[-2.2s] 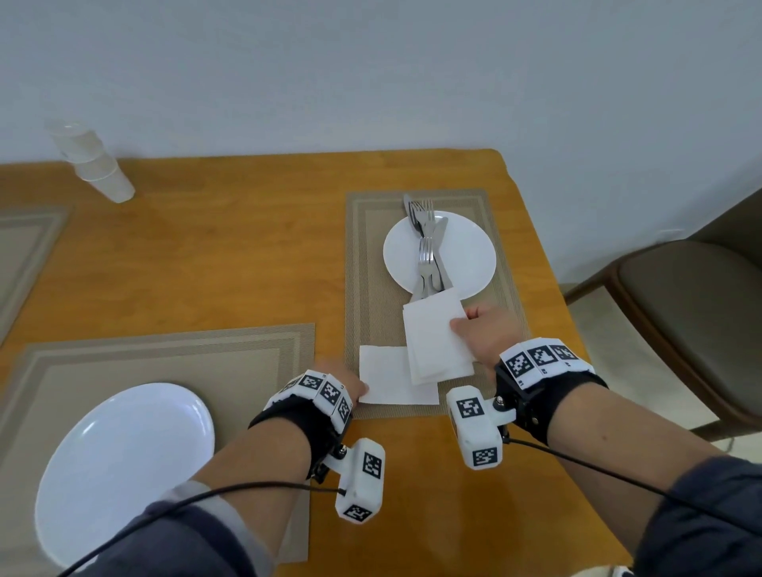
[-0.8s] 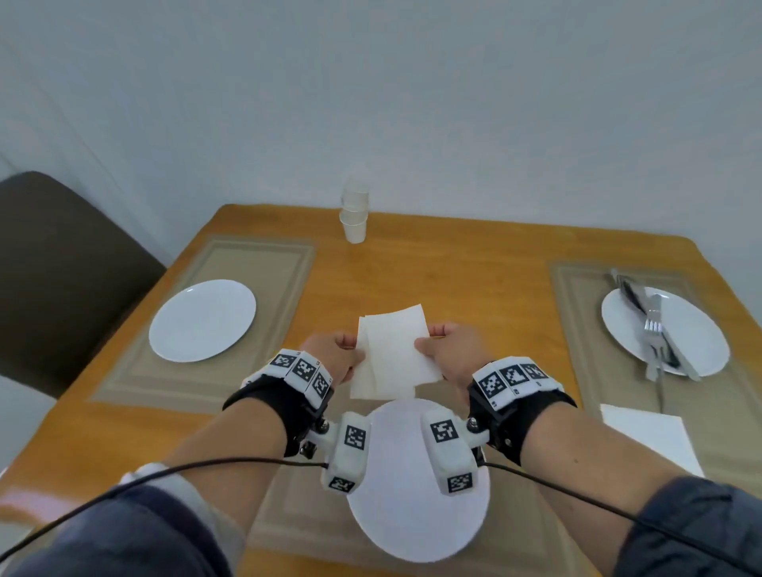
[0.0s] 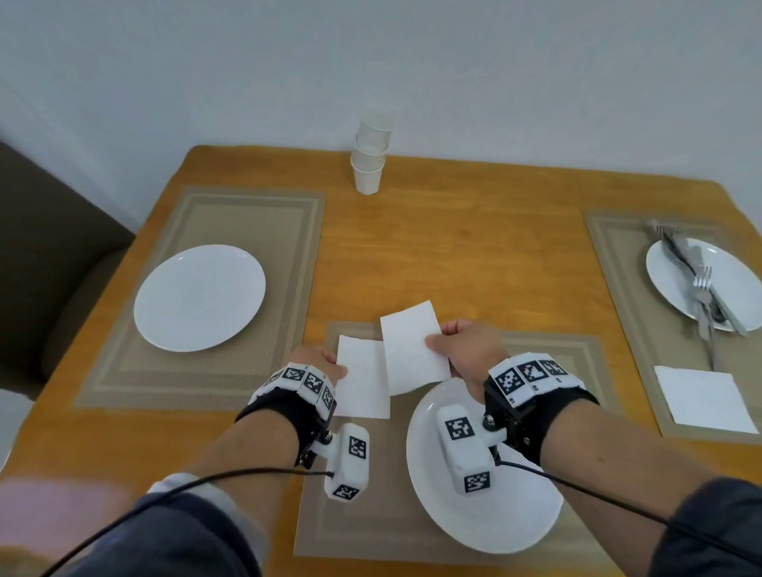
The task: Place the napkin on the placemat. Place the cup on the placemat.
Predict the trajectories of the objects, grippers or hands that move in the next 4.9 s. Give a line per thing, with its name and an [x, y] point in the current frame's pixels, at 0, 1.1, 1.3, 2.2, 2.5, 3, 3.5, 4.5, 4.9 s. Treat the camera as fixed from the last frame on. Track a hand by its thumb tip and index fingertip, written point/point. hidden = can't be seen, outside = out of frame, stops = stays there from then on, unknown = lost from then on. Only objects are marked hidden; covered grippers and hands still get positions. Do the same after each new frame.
white paper napkin: [362, 377] [559, 533] stops
white paper napkin: [414, 347] [373, 382] [371, 357] [438, 321] [437, 317] [359, 295] stops
white disposable cup: [367, 178] [367, 178] [367, 178] [367, 178] [367, 178] [367, 178] [367, 178] [443, 218] [519, 262]
white disposable cup: [375, 132] [375, 132] [375, 132] [375, 132] [375, 132] [375, 132] [375, 132] [488, 142] [576, 151]
white disposable cup: [370, 157] [370, 157] [370, 157] [370, 157] [370, 157] [370, 157] [370, 157] [460, 187] [531, 213]
white plate: [199, 297] [199, 297] [199, 297] [199, 297] [199, 297] [308, 444] [307, 439] hidden hidden
left hand: [342, 366]/[339, 366] [347, 348]/[342, 365] [336, 340]/[332, 350] [402, 325]/[395, 328] [400, 322]/[393, 323] [306, 354]/[299, 351] [295, 358]/[298, 354] [407, 225]/[389, 188] [547, 315]/[507, 227]
right hand: [427, 340]/[430, 338] [383, 366]/[388, 367] [385, 373]/[393, 370] [461, 323]/[469, 324] [462, 322]/[469, 324] [370, 382]/[372, 375] [371, 383]/[368, 380] [430, 188]/[488, 148] [544, 281]/[597, 167]

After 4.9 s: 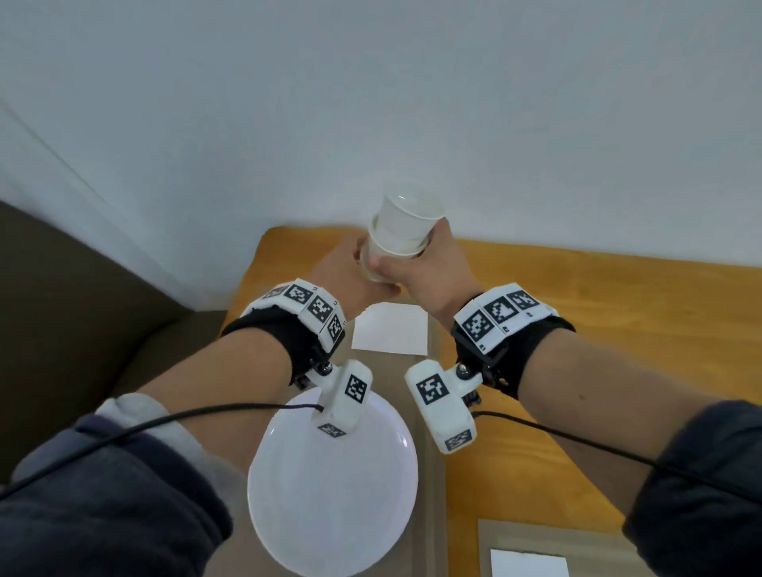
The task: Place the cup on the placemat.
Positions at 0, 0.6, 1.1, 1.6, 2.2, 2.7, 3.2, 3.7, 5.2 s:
white disposable cup: [379, 264] [524, 491] outside outside outside stops
white disposable cup: [407, 215] outside outside outside outside outside outside outside hidden
white disposable cup: [393, 245] [646, 452] [553, 537] [544, 574] outside [691, 487] outside outside [707, 392]
left hand: [399, 290]/[381, 252] [487, 473]/[427, 411] outside/[369, 523] [529, 565]/[514, 517] outside/[572, 514] outside outside outside outside
right hand: [367, 260]/[405, 221] [566, 447]/[576, 363] outside/[541, 476] outside/[562, 550] outside outside/[746, 477] outside outside outside

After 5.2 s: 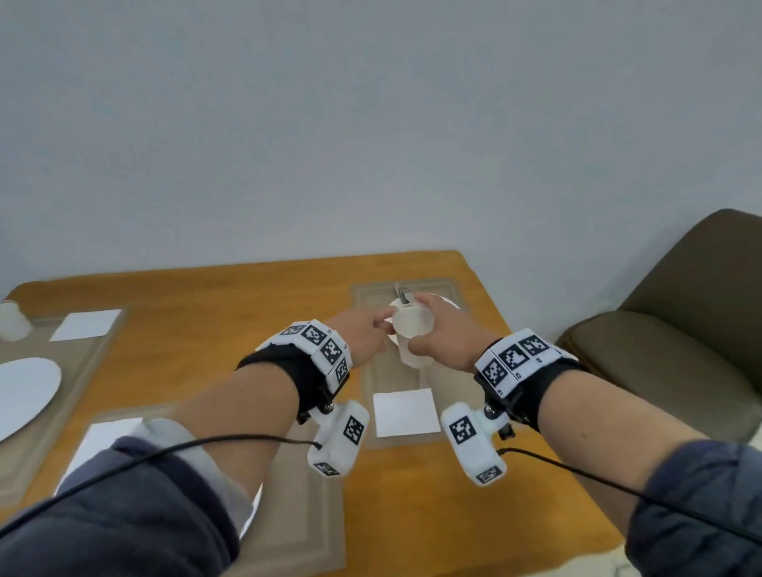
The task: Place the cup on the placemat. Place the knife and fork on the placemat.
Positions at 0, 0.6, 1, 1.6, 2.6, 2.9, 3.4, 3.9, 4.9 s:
white disposable cup: [413, 328] [406, 352] [408, 358] [483, 513] stops
silver table knife: hidden [358, 273] [358, 273] [358, 273] [390, 328] [392, 324] [402, 331] [411, 344] [398, 354]
bunch of silver cutlery: [402, 294] [402, 294] [402, 294] [402, 294] [373, 313] [376, 307] [378, 315] [390, 331] [357, 332]
left hand: [379, 332]/[406, 312] [375, 346]/[394, 336] [379, 348]/[394, 340] [342, 327]/[343, 338] [387, 356]/[371, 348] [381, 340]/[373, 344] [359, 296]/[355, 313] [398, 336]/[384, 345] [365, 336]/[369, 347]
right hand: [410, 343]/[416, 292] [402, 366]/[402, 316] [405, 374]/[404, 323] [402, 320]/[410, 319] [386, 336]/[391, 344] [388, 330]/[395, 339] [405, 336]/[413, 339] [411, 348]/[419, 351] [390, 374]/[394, 361]

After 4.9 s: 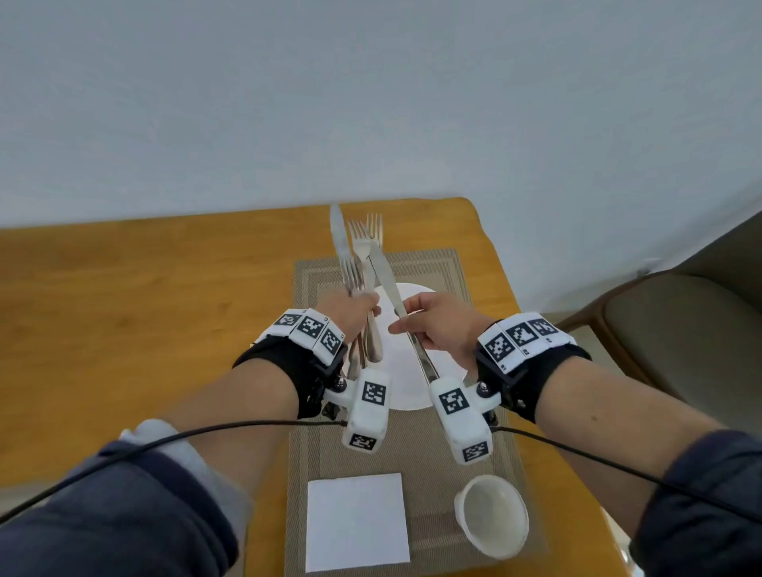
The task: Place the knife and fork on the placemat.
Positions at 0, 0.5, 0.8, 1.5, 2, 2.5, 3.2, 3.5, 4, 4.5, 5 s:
white plate: [402, 346] [402, 346] [402, 346] [402, 346] [402, 346] [402, 346] [402, 346] [402, 346] [384, 291] [386, 264] [383, 248]
silver table knife: [402, 314] [415, 331] [411, 336] [409, 349] [403, 332] [401, 321] [400, 338] [398, 354] [394, 362] stops
bunch of silver cutlery: [358, 285] [330, 265] [326, 274] [338, 311] [351, 308] [347, 299] [340, 304] [341, 316] [310, 274] [314, 247] [306, 239]
left hand: [371, 295]/[375, 307] [353, 283]/[344, 297] [347, 300]/[347, 304] [343, 342]/[338, 347] [349, 339]/[341, 345] [350, 332]/[328, 330] [341, 353]/[315, 337] [342, 367]/[319, 354] [330, 311]/[309, 312] [324, 293]/[308, 291] [328, 280]/[299, 281]
right hand: [393, 333]/[398, 321] [411, 333]/[404, 333] [411, 345]/[408, 345] [437, 356]/[437, 356] [447, 346]/[443, 340] [452, 348]/[444, 340] [454, 356]/[446, 350] [452, 371]/[446, 363] [439, 317]/[447, 324] [443, 305]/[447, 302] [438, 308]/[451, 309]

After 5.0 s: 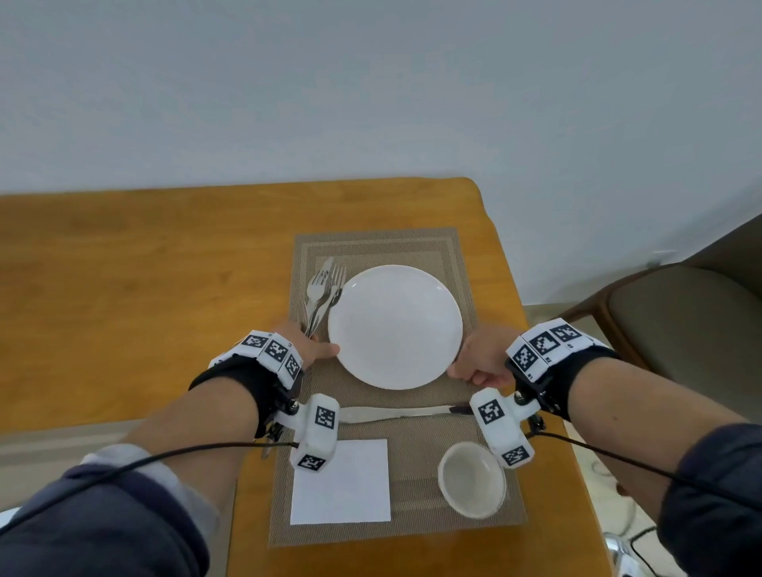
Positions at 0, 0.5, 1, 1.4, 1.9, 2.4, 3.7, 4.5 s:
white plate: [395, 327] [393, 279] stops
silver table knife: [405, 413] [400, 359] [398, 334] stops
silver fork: hidden hidden hidden [368, 289] [372, 307] [391, 285] [68, 431] hidden
bunch of silver cutlery: [317, 305] [326, 296] [337, 281] [351, 289] [346, 294] [283, 276] outside outside
left hand: [339, 347]/[309, 346] [345, 331]/[318, 330] [344, 312]/[347, 312] [371, 307]/[382, 307] [367, 313]/[380, 320] [305, 289]/[300, 294] outside [4, 499]/outside
right hand: [448, 374]/[460, 374] [453, 364]/[447, 359] [431, 335]/[433, 338] [383, 328]/[381, 333] [388, 333]/[389, 338] [440, 278]/[431, 283] [100, 450]/[114, 423] outside

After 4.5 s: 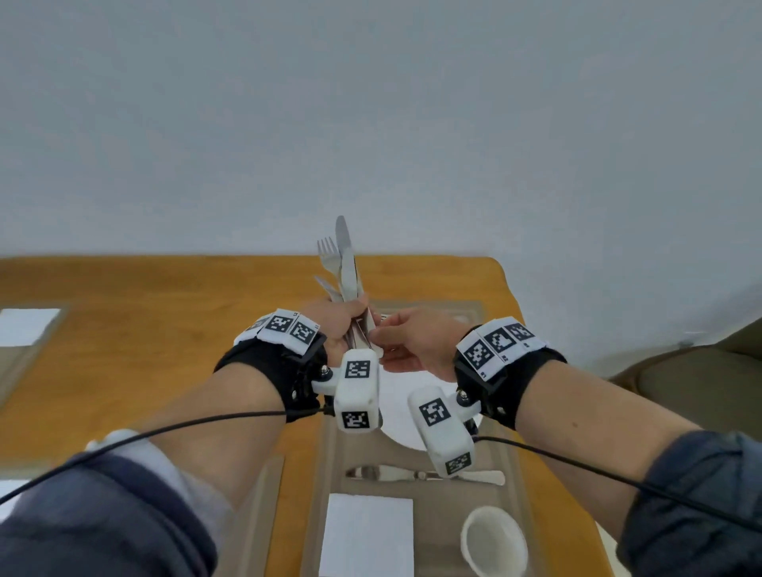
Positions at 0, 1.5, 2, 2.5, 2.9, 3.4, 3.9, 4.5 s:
white plate: hidden [313, 415] [306, 406] [544, 412] stops
silver table knife: [354, 292] [256, 293] [250, 292] [262, 294] [340, 291] [425, 360] [466, 375] [453, 339]
bunch of silver cutlery: [343, 285] [238, 280] [229, 277] [244, 283] [288, 240] [351, 192] [410, 187] [398, 144]
left hand: [364, 298]/[373, 317] [269, 307]/[268, 317] [254, 305]/[256, 305] [266, 312]/[266, 315] [314, 270]/[304, 262] [374, 234]/[382, 233] [442, 224]/[441, 226] [424, 173]/[430, 187]
right hand: [368, 338]/[375, 338] [294, 334]/[300, 341] [350, 352]/[362, 357] [313, 287]/[315, 301] [347, 245]/[350, 227] [442, 311]/[431, 264] [474, 313]/[468, 277] [464, 266]/[461, 234]

